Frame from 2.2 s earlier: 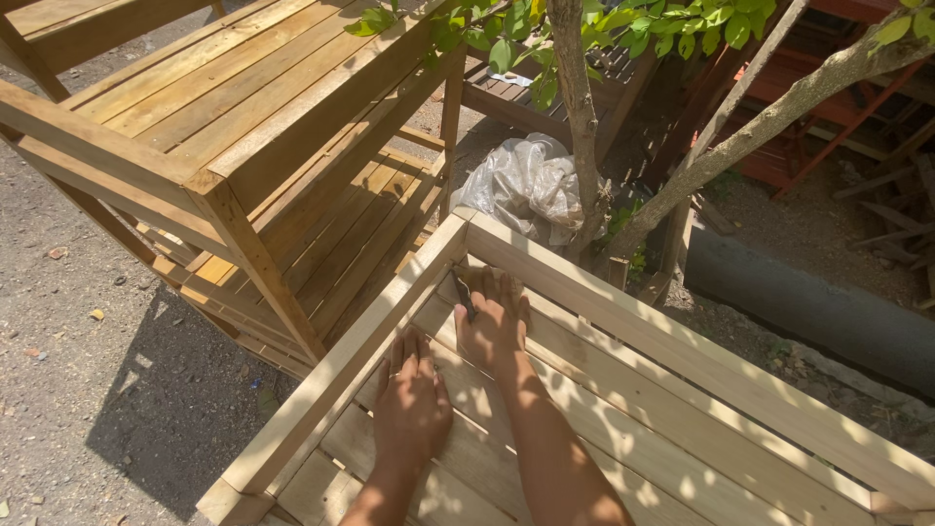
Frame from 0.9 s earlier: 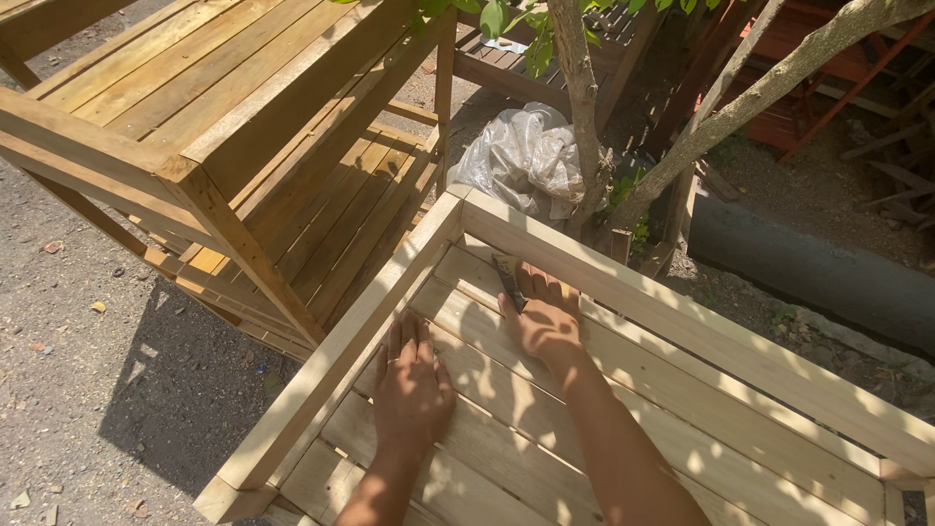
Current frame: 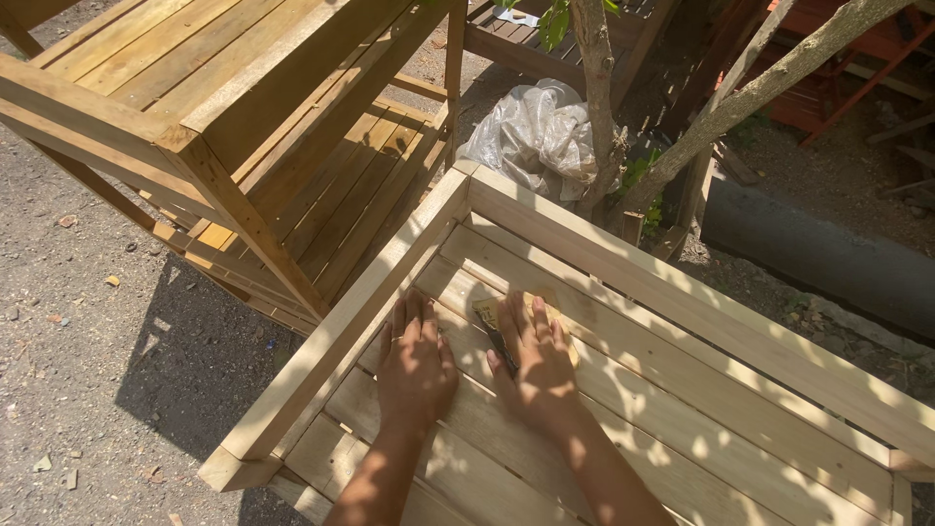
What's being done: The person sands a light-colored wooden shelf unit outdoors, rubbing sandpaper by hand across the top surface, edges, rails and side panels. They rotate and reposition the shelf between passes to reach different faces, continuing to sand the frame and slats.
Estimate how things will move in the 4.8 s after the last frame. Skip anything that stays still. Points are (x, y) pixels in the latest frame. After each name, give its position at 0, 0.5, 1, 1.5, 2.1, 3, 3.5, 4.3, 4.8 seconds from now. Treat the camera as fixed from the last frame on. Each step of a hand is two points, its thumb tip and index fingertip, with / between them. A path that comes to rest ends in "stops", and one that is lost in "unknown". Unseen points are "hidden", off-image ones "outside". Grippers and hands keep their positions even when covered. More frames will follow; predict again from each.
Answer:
folded sandpaper sheet: (519, 324) (468, 262) (510, 363) outside (385, 359) outside outside outside outside
left hand: (440, 336)/(422, 294) (441, 334)/(422, 292) (389, 378)/(392, 339) (391, 445)/(371, 388) (344, 498)/(333, 424) outside/(532, 468) (528, 517)/(522, 455) (504, 523)/(511, 454) (482, 498)/(486, 440)
right hand: (494, 349)/(509, 297) (449, 292)/(457, 261) (478, 389)/(485, 341) outside (345, 388)/(356, 359) outside outside outside outside

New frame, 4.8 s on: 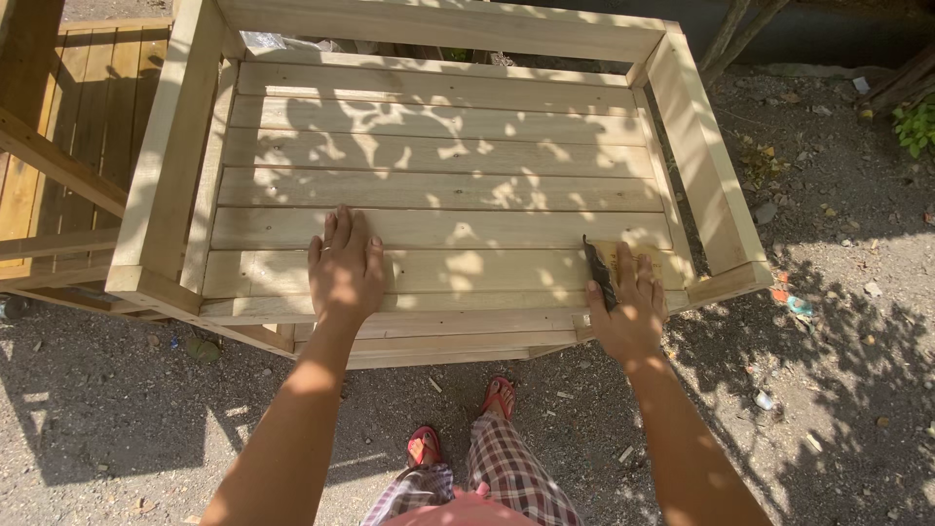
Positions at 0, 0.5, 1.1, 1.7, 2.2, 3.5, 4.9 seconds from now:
folded sandpaper sheet: (621, 267) (468, 270) (564, 249) (550, 114) (546, 80) (578, 96) (550, 151)
pale unfinished wooden shelf unit: (441, 175) (441, 175) (447, 175) (443, 72) (435, 52) (447, 45) (436, 61)
left hand: (373, 241)/(356, 209) (378, 252)/(366, 218) (444, 274)/(435, 235) (430, 103)/(424, 96) (359, 43)/(355, 33) (394, 87)/(391, 69) (483, 114)/(481, 94)
right hand: (587, 280)/(608, 241) (447, 299)/(439, 263) (539, 274)/(545, 228) (524, 124)/(534, 105) (520, 83)/(532, 68) (524, 107)/(561, 79) (514, 143)/(529, 139)

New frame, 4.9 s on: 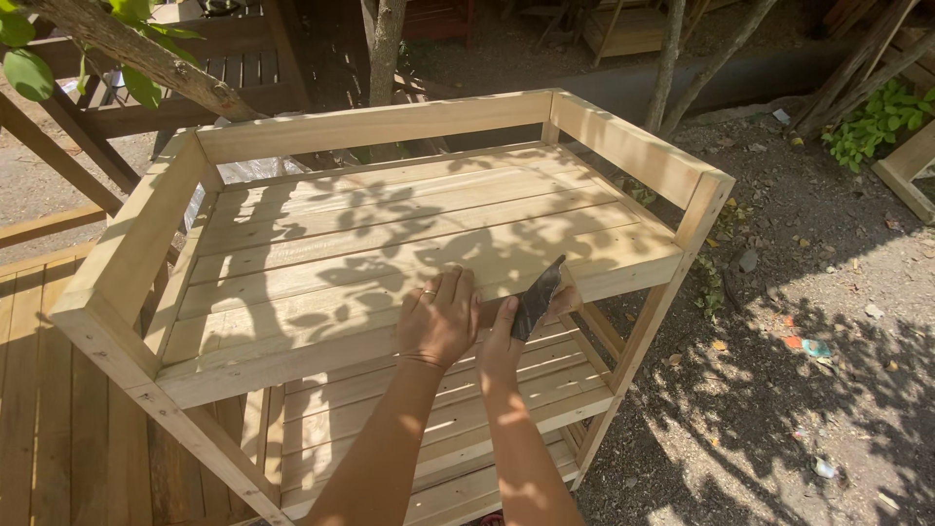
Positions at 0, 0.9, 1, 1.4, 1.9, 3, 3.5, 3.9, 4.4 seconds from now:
folded sandpaper sheet: (546, 297) (625, 255) (522, 304) (663, 264) (655, 264) (520, 296) (513, 301) (510, 293) (558, 287)
right hand: (509, 300)/(519, 284) (595, 255)/(649, 272) (501, 303)/(563, 293) (640, 246)/(686, 256) (629, 244)/(678, 261) (515, 307)/(518, 277) (507, 315)/(505, 286) (509, 308)/(510, 284) (536, 311)/(543, 271)

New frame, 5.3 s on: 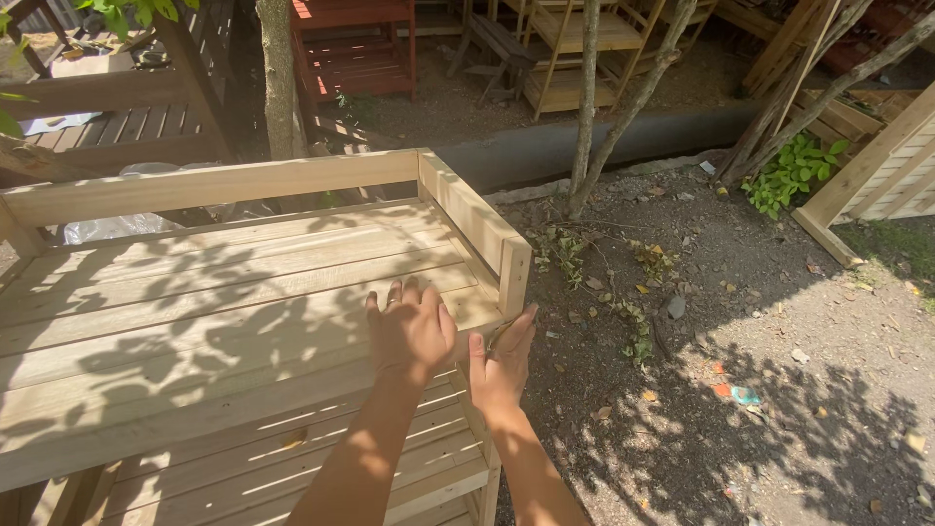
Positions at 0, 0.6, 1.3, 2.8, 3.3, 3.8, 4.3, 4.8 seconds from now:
folded sandpaper sheet: (501, 335) (493, 340) (495, 369) (484, 272) (481, 240) (481, 264) (486, 278) (484, 253)
left hand: (442, 305)/(433, 298) (431, 312)/(422, 310) (434, 305)/(424, 305) (509, 281)/(489, 255) (502, 281)/(507, 280) (509, 290)/(498, 271) (508, 304)/(499, 274) (504, 285)/(498, 270)
right hand: (471, 330)/(537, 302) (467, 329)/(530, 293) (467, 391)/(523, 342) (498, 291)/(491, 269) (506, 303)/(498, 302) (510, 304)/(499, 303) (512, 320)/(496, 323) (491, 403)/(490, 400)

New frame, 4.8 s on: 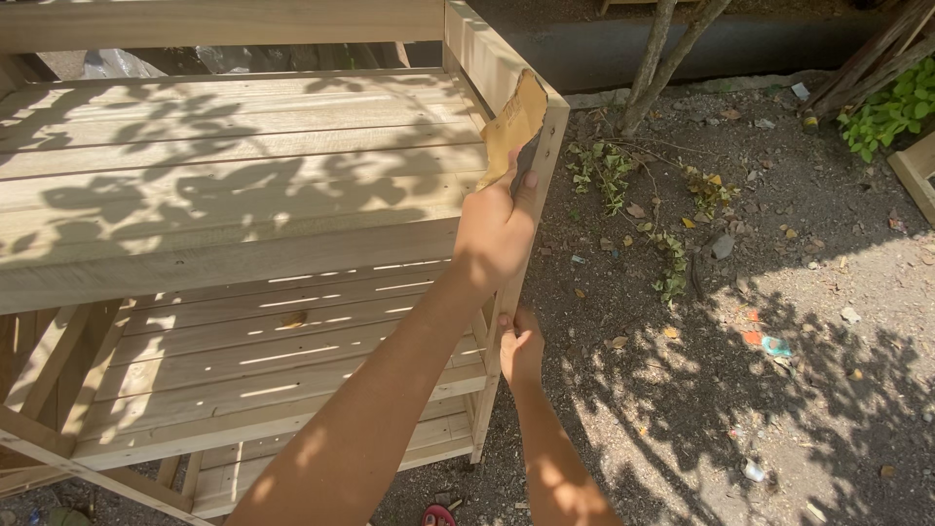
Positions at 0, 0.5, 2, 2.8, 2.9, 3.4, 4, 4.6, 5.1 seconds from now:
folded sandpaper sheet: (514, 131) (519, 140) (137, 206) (27, 201) (13, 211) (71, 223) outside outside outside
pale unfinished wooden shelf unit: (226, 161) (218, 151) (179, 154) (162, 150) (111, 140) (146, 132) (161, 128) (192, 130) (133, 134)
left hand: (534, 174)/(529, 158) (540, 207)/(529, 142) (107, 230)/(118, 209) outside outside outside outside outside outside
right hand: (503, 315)/(503, 312) (517, 305)/(538, 276) (127, 212)/(110, 132) outside outside (37, 262)/(31, 214) outside outside outside

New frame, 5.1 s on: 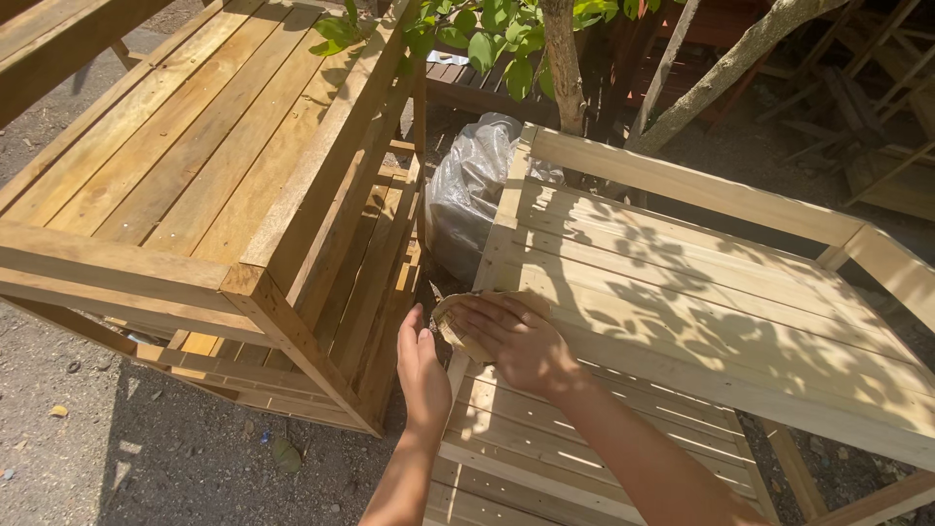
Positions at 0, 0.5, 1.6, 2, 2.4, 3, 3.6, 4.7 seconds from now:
folded sandpaper sheet: (486, 321) (591, 352) (590, 337) (567, 335) (548, 323) (884, 464) outside (812, 461)
pale unfinished wooden shelf unit: (687, 292) (686, 296) (689, 301) (692, 300) (692, 307) (703, 308) (678, 307) (689, 313)
left hand: (422, 330)/(422, 305) (450, 323)/(446, 308) (482, 275)/(468, 274) (482, 277)/(471, 280) (478, 276)/(466, 276) (571, 348)/(583, 314) (686, 372)/(677, 329) (713, 366)/(699, 351)
right hand: (486, 338)/(456, 296) (586, 387)/(546, 349) (544, 365)/(562, 306) (505, 330)/(533, 282) (485, 338)/(500, 289) (797, 391)/(812, 372) (877, 433)/(875, 421) (780, 425)/(778, 397)

